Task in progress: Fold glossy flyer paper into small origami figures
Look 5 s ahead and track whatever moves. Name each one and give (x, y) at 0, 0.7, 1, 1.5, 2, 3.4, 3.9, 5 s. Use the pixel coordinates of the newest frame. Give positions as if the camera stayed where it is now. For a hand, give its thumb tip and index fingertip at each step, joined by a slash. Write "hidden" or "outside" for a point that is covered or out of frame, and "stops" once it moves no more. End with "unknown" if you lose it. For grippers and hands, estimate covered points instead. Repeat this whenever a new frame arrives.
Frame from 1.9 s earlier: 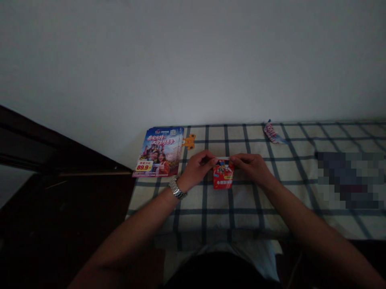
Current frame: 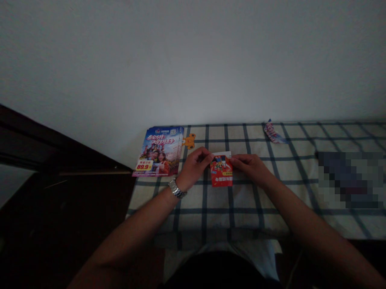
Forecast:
small red and white flyer paper: (221, 169) (224, 171) (226, 178) (225, 173) (227, 179) (224, 174) stops
left hand: (214, 156)/(211, 160) (215, 159)/(212, 162) (222, 166)/(220, 167) (219, 161)/(214, 165) (222, 165)/(220, 165) stops

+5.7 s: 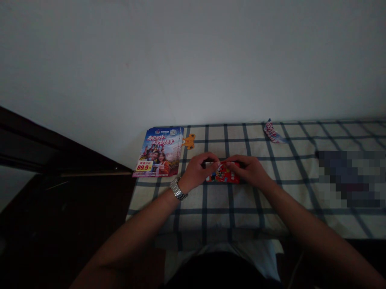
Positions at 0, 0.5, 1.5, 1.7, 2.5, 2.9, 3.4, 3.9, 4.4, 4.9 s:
small red and white flyer paper: (223, 173) (222, 172) (219, 168) (219, 166) stops
left hand: (220, 163)/(219, 165) (220, 163)/(218, 165) (213, 160)/(212, 158) (217, 162)/(217, 157) (217, 168)/(223, 160) (218, 171)/(227, 162) stops
right hand: (227, 165)/(224, 165) (228, 164)/(225, 166) (227, 164)/(224, 161) (228, 163)/(225, 160) (227, 166)/(225, 166) (228, 164)/(227, 163) (225, 169)/(226, 166) (226, 176)/(225, 165) stops

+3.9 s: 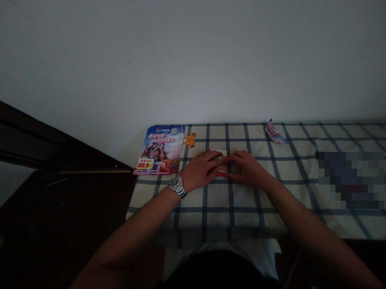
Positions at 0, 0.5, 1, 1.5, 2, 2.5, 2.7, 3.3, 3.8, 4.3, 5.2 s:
small red and white flyer paper: (219, 163) (219, 163) (219, 163) (220, 163) (221, 162) (220, 163) (220, 159) (224, 153) (219, 153) (219, 156) (220, 156)
left hand: (217, 170)/(226, 162) (219, 172)/(226, 162) (219, 172)/(225, 162) (222, 175)/(226, 160) (222, 176)/(224, 161) (224, 179)/(224, 161) (222, 178)/(223, 161) (209, 155)/(211, 153) (208, 156)/(210, 149) (211, 160)/(210, 157) (218, 167)/(220, 161)
right hand: (226, 175)/(226, 165) (225, 174)/(226, 165) (226, 174)/(226, 166) (236, 155)/(236, 160) (233, 163)/(233, 160) (230, 174)/(227, 168) (232, 168)/(228, 167) (240, 155)/(237, 155) (237, 155)/(236, 149) (230, 166)/(223, 160) (228, 169)/(223, 160)

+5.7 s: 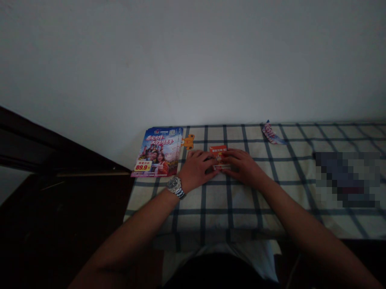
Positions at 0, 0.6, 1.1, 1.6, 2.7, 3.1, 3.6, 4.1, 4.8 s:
left hand: (219, 172)/(219, 164) (217, 170)/(213, 143) (216, 170)/(215, 150) (210, 167)/(216, 155) (219, 173)/(225, 165) (219, 172)/(220, 165) (218, 170)/(219, 164) (217, 170)/(218, 164) (217, 174)/(221, 171)
right hand: (224, 171)/(221, 163) (228, 166)/(222, 156) (234, 162)/(223, 150) (234, 161)/(232, 155) (228, 167)/(224, 158) (228, 171)/(223, 159) (232, 172)/(227, 164) (235, 170)/(231, 168) (237, 166)/(233, 165)

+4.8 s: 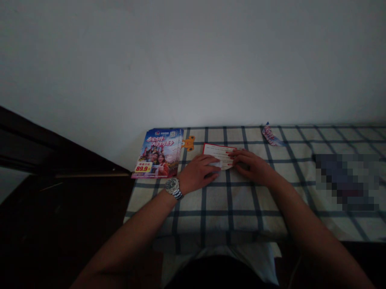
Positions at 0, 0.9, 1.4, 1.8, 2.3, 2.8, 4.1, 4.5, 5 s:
left hand: (217, 176)/(221, 172) (221, 181)/(223, 175) stops
right hand: (237, 167)/(233, 167) (235, 163)/(233, 164) (230, 160)/(230, 158) (228, 160)/(230, 157) (228, 159)/(230, 157) (228, 158)/(230, 156) stops

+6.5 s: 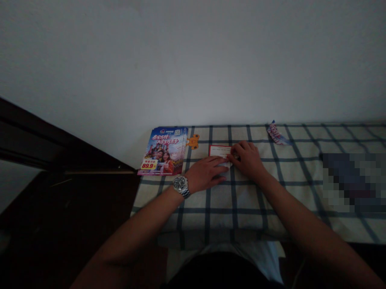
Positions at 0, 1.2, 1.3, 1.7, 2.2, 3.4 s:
right hand: (230, 155)/(233, 154) (228, 162)/(223, 154) (228, 161)/(222, 154) (229, 161)/(223, 154) (228, 162)/(228, 161) (229, 160)/(228, 160)

